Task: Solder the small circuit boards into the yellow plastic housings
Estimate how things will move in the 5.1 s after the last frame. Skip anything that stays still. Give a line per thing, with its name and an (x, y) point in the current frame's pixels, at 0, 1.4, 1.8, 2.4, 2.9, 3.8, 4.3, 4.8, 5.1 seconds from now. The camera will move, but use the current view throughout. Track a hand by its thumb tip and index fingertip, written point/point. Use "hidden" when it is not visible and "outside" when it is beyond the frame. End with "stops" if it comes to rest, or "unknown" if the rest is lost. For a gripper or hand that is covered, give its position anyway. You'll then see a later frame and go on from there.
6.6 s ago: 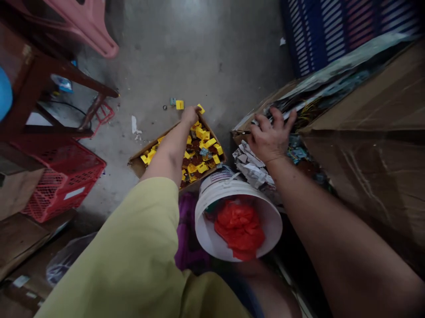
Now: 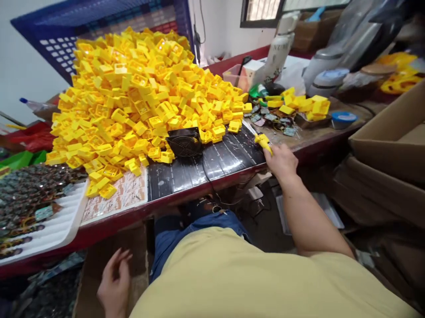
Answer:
yellow soldering gun: (263, 142) (269, 167) (231, 166) (197, 165) (172, 165) (164, 170) (152, 155) (165, 153) (160, 154)
yellow plastic housing: hidden hidden (167, 160) (167, 160) (170, 181) (175, 182) stops
yellow plastic housing: hidden hidden hidden (159, 186) (142, 192) (155, 186) (154, 186) (159, 191) (160, 191)
yellow plastic housing: hidden hidden hidden (153, 175) (153, 175) (155, 178) (139, 185) (136, 182) (143, 185)
yellow plastic housing: hidden hidden hidden (153, 166) (153, 166) (153, 166) (153, 167) (167, 170) (164, 170)
left hand: (133, 248)/(130, 238) (262, 175)/(265, 172) (164, 172)/(165, 163) (161, 190)/(165, 177) (144, 198)/(138, 185) (145, 180)/(147, 178) (135, 180)/(141, 176) (152, 190)/(154, 181) (138, 189)/(138, 182)
right hand: (263, 148)/(270, 147) (251, 172)/(237, 166) unknown

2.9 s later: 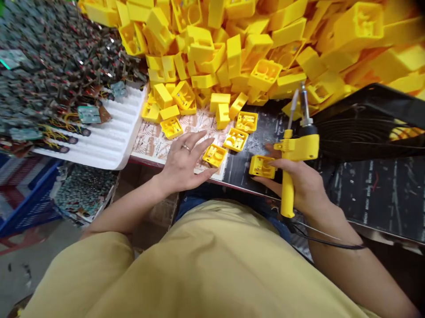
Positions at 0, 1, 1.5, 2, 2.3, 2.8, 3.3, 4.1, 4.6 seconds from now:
yellow soldering gun: (297, 150) (277, 150) (265, 101) (301, 118) (297, 117) (313, 117) (301, 123) (318, 144) (317, 156)
yellow plastic housing: (262, 167) (267, 172) (270, 174) stops
yellow plastic housing: (214, 156) (239, 162) (237, 160) (240, 171) stops
yellow plastic housing: (236, 140) (234, 141) (216, 143) (214, 137) (217, 144) (251, 154) stops
yellow plastic housing: (247, 122) (247, 122) (245, 123) (269, 145) (270, 145) (276, 150) (272, 148) (274, 155) (274, 155)
yellow plastic housing: (222, 115) (222, 115) (223, 119) (223, 122) (223, 122) (226, 120) (231, 145) stops
yellow plastic housing: (171, 128) (171, 128) (171, 128) (171, 128) (171, 128) (171, 128) (171, 128) (181, 141) (190, 147)
left hand: (217, 171)/(216, 143) (221, 137)/(220, 131) (216, 134)/(221, 127) (236, 169)/(241, 152) (206, 144)/(206, 130) (228, 121)/(217, 111) (222, 129)/(232, 118) (174, 153)/(178, 148) (194, 160)/(196, 145)
right hand: (255, 177)/(266, 164) (243, 177)/(252, 165) (248, 133)/(242, 121) (262, 152)/(273, 136) (265, 152)/(268, 137) (277, 153)/(282, 136) (269, 156)/(273, 140) (274, 174)/(284, 157) (268, 187)/(285, 167)

